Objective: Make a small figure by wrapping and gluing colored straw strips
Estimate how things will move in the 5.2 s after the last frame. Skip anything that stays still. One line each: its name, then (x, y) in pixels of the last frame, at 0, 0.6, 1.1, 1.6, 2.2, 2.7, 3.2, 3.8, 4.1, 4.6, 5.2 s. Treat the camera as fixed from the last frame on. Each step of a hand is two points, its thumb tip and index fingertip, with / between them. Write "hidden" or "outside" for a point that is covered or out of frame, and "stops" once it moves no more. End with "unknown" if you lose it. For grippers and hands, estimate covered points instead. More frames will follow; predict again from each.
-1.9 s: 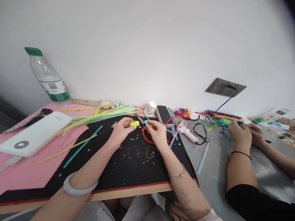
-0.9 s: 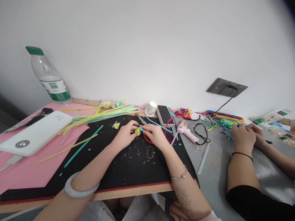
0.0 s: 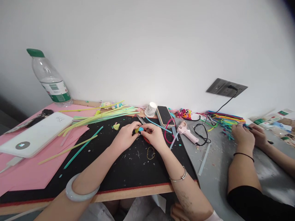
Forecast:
small yellow-green coiled figure: (137, 130) (134, 126) (134, 127) (129, 124) (123, 121) (128, 122) (130, 122) (133, 124) (135, 126) stops
pink hot glue gun: (184, 130) (184, 130) (184, 130) (184, 130) (184, 130) (183, 127) (183, 128) (190, 117) (174, 119) (159, 126) (159, 126)
left hand: (138, 134)/(142, 126) (135, 126)/(138, 124) (140, 128)/(140, 128) unknown
right hand: (141, 132)/(140, 129) (144, 130)/(142, 126) (143, 132)/(143, 119) (152, 124)/(151, 129) (161, 119)/(159, 124) (189, 124)/(191, 117) (186, 136)/(190, 130) (186, 122)/(189, 121) (169, 123)/(166, 124) (155, 131)/(152, 130) (155, 131)/(152, 130)

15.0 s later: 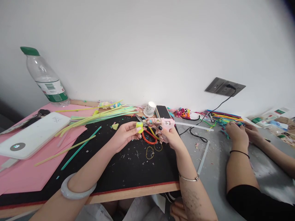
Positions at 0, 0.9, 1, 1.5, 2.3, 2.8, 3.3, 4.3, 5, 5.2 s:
small yellow-green coiled figure: (139, 127) (137, 126) (138, 126) (139, 127) (130, 121) (127, 119) (126, 119) (127, 120) (130, 123) (130, 123)
small blue coiled disc: hidden hidden hidden hidden (135, 126) (135, 126) (133, 126) (139, 121) (135, 120) (135, 120)
pink hot glue gun: (165, 123) (161, 124) (161, 124) (161, 124) (182, 122) (181, 126) (182, 128) stops
left hand: (141, 129)/(142, 127) (142, 130)/(138, 126) (142, 130)/(138, 126) (142, 131)/(139, 127) (135, 122)/(132, 120) (132, 120)/(128, 118) (131, 120)/(127, 118) (133, 123)/(129, 120) (135, 124)/(131, 122) (135, 125)/(131, 122)
right hand: (159, 128)/(158, 131) (155, 130)/(154, 130) (156, 129)/(155, 131) (157, 129)/(157, 132) (183, 128)/(186, 122) (188, 124)/(189, 119) (136, 125)/(136, 125) (142, 121)/(141, 121) (140, 123)/(137, 120) (139, 123)/(137, 121)

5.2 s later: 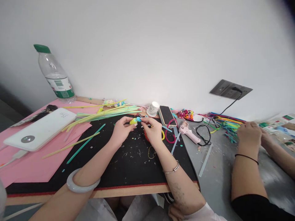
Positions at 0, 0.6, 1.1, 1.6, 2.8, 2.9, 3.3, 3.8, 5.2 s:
left hand: (138, 124)/(134, 121) (138, 124)/(135, 122) (137, 125)/(133, 122) (137, 126)/(135, 124) (142, 126)/(139, 124) (142, 126)/(140, 123) (139, 121)/(141, 121) (137, 119)/(138, 121) (137, 121)/(136, 118)
right hand: (143, 122)/(140, 120) (142, 123)/(138, 121) (140, 124)/(138, 120) (141, 123)/(139, 121) (140, 123)/(139, 120) (140, 123)/(139, 121) (151, 116)/(145, 115) (140, 123)/(139, 120) (138, 127)/(135, 116)

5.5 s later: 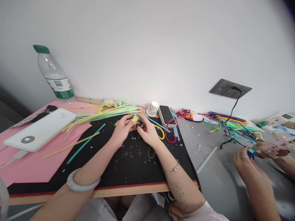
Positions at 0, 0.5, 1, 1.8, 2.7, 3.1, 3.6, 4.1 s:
small yellow-green coiled figure: (135, 119) (135, 120) (144, 119) (140, 123) (138, 124) (138, 121) (137, 115) (133, 117)
small blue coiled disc: (137, 117) (142, 117) (146, 118) (136, 121) (138, 120) (139, 117) (136, 111) (131, 113)
left hand: (137, 119)/(135, 116) (137, 120)/(136, 117) (136, 122)/(133, 116) (138, 123)/(138, 119) (134, 123)/(133, 118) (130, 116)/(127, 114) (119, 110)/(118, 109) (134, 118)/(133, 112)
right hand: (138, 127)/(136, 114) (139, 126)/(137, 117) (143, 121)/(143, 119) (140, 126)/(141, 119) (138, 129)/(140, 117) (139, 127)/(139, 118) (140, 120)/(137, 110) (135, 123)/(131, 112)

